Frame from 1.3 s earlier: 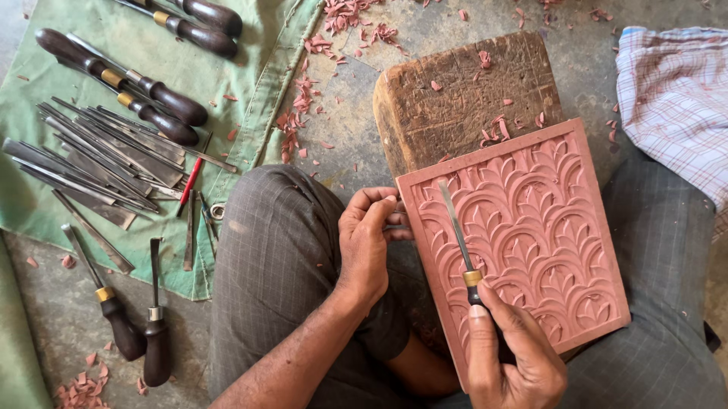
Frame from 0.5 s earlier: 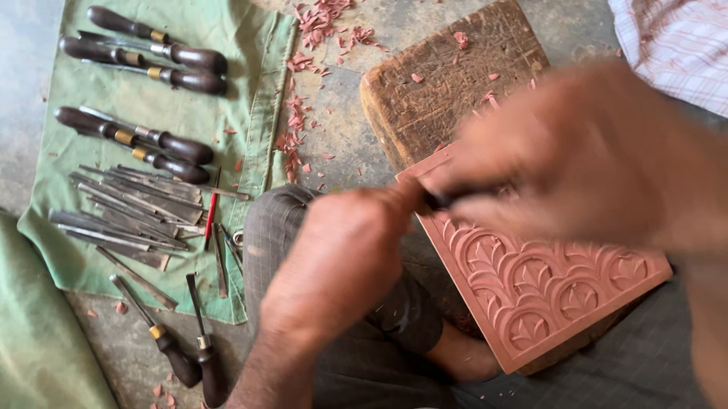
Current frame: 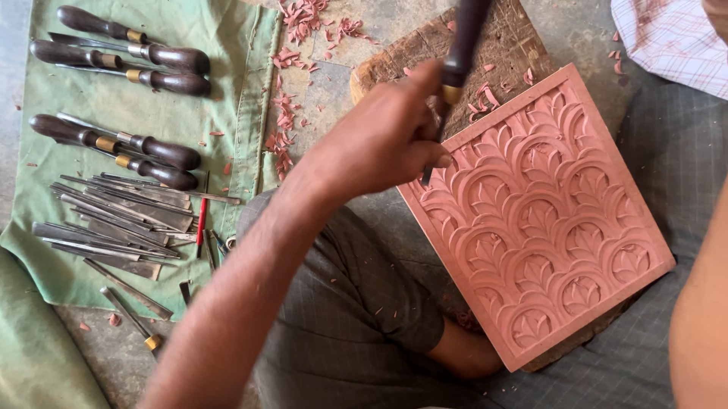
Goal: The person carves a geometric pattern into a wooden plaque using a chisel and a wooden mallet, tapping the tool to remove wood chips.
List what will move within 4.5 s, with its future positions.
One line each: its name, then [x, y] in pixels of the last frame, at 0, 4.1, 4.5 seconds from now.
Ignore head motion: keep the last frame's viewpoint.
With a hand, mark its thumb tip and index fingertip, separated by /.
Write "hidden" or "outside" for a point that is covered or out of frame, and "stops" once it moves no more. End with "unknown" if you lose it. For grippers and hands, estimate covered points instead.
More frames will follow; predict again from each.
chisel with dark handle and brass ferrule: [450, 93] [484, 131] [434, 113]
left hand: [435, 150]/[437, 105] [437, 153]/[456, 146] [423, 161]/[418, 151]

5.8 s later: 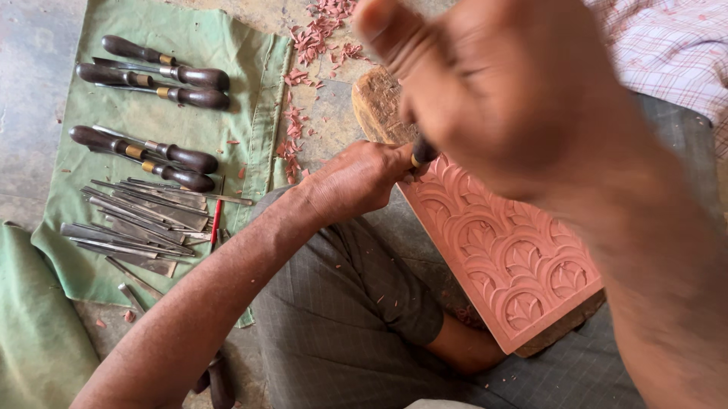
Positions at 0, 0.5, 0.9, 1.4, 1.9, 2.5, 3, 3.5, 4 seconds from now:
left hand: [392, 174]/[417, 165] [388, 176]/[424, 167] [401, 179]/[419, 170] [399, 175]/[423, 166] [389, 178]/[405, 175] [381, 182]/[413, 174] [388, 180]/[414, 175] [399, 180]/[432, 158] [392, 174]/[414, 166]
right hand: [384, 38]/[462, 121] [359, 65]/[425, 124] [424, 42]/[465, 112] [402, 65]/[451, 124] [362, 101]/[428, 157] [356, 94]/[427, 149] [328, 99]/[412, 148] outside/[431, 77] [386, 90]/[445, 151]

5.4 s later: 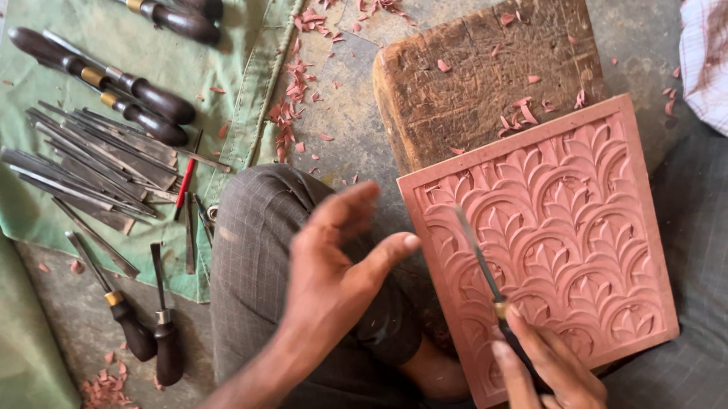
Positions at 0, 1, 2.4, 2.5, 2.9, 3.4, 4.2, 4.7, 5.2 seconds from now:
chisel with dark handle and brass ferrule: [503, 309] [489, 291] [469, 294] [465, 291] [498, 313] [464, 306] [468, 309] [454, 304] [511, 289]
left hand: [415, 242]/[377, 187] [437, 224]/[413, 209] [428, 221]/[410, 207] [424, 219]/[410, 207] [404, 211]/[403, 202] [433, 231]/[419, 204] [392, 205]/[404, 193] [424, 219]/[414, 196] [415, 212]/[408, 189]
right hand: [499, 349]/[509, 314] [495, 316]/[503, 288] [471, 319]/[479, 291] [468, 314]/[476, 288] [479, 342]/[486, 310] [474, 336]/[477, 305] [470, 353]/[476, 311] [462, 335]/[465, 300] [515, 340]/[527, 305]

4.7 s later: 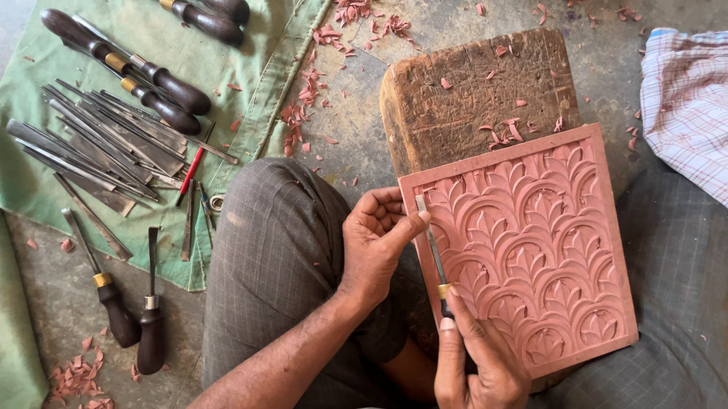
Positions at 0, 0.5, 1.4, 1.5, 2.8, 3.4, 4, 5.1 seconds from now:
chisel with dark handle and brass ferrule: [445, 291] [495, 280] [448, 279] [451, 277] [527, 277] [516, 275] [515, 277] [515, 270]
left hand: [421, 214]/[412, 195] [413, 208]/[407, 188] [423, 211]/[407, 196] [420, 208]/[406, 194] [466, 206]/[380, 149] [487, 207]/[407, 143] [489, 204]/[412, 141] [484, 199]/[414, 140]
right hand: [451, 320]/[455, 286] [496, 326]/[509, 293] [463, 313]/[467, 280] [469, 313]/[474, 281] [527, 312]/[544, 278] [519, 303]/[533, 274] [517, 305]/[530, 273] [516, 295]/[528, 266]

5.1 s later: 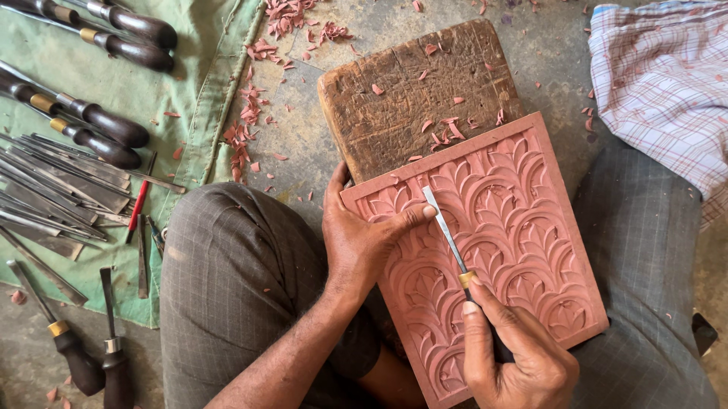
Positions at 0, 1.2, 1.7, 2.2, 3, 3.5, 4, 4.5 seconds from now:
chisel with dark handle and brass ferrule: [468, 279] [469, 282] [467, 280] [472, 278] [475, 274] [474, 270] [474, 270] [467, 259]
right hand: [471, 305]/[478, 274] [483, 320]/[484, 286] [483, 320]/[482, 289] [489, 318]/[486, 286] [491, 308]/[491, 273] [495, 306]/[496, 272] [489, 300]/[491, 266] [484, 291]/[485, 256]

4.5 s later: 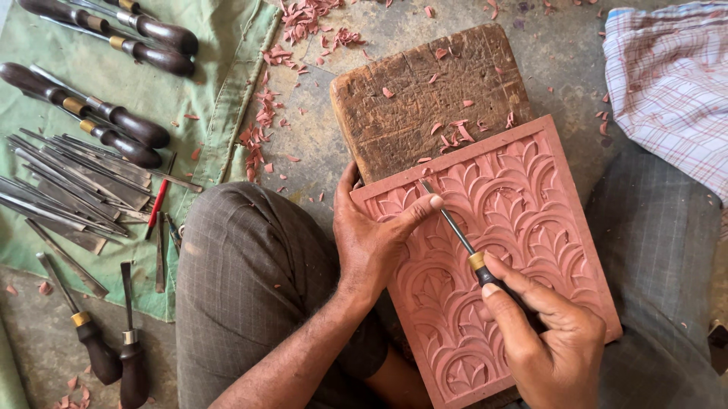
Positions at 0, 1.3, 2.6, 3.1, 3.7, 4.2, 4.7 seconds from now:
chisel with dark handle and brass ferrule: [477, 261] [488, 287] [476, 287] [471, 284] [462, 276] [455, 266] [471, 284]
left hand: [435, 203]/[368, 155] [422, 188]/[326, 139] [441, 211]/[360, 146] [435, 207]/[361, 149] [436, 204]/[364, 149] [422, 191]/[354, 150] [441, 216]/[359, 155]
right hand: [494, 293]/[496, 258] [492, 318]/[501, 289] [480, 314]/[490, 289] [474, 310]/[483, 286] [466, 301]/[471, 275] [471, 307]/[480, 273] [476, 313]/[483, 287]

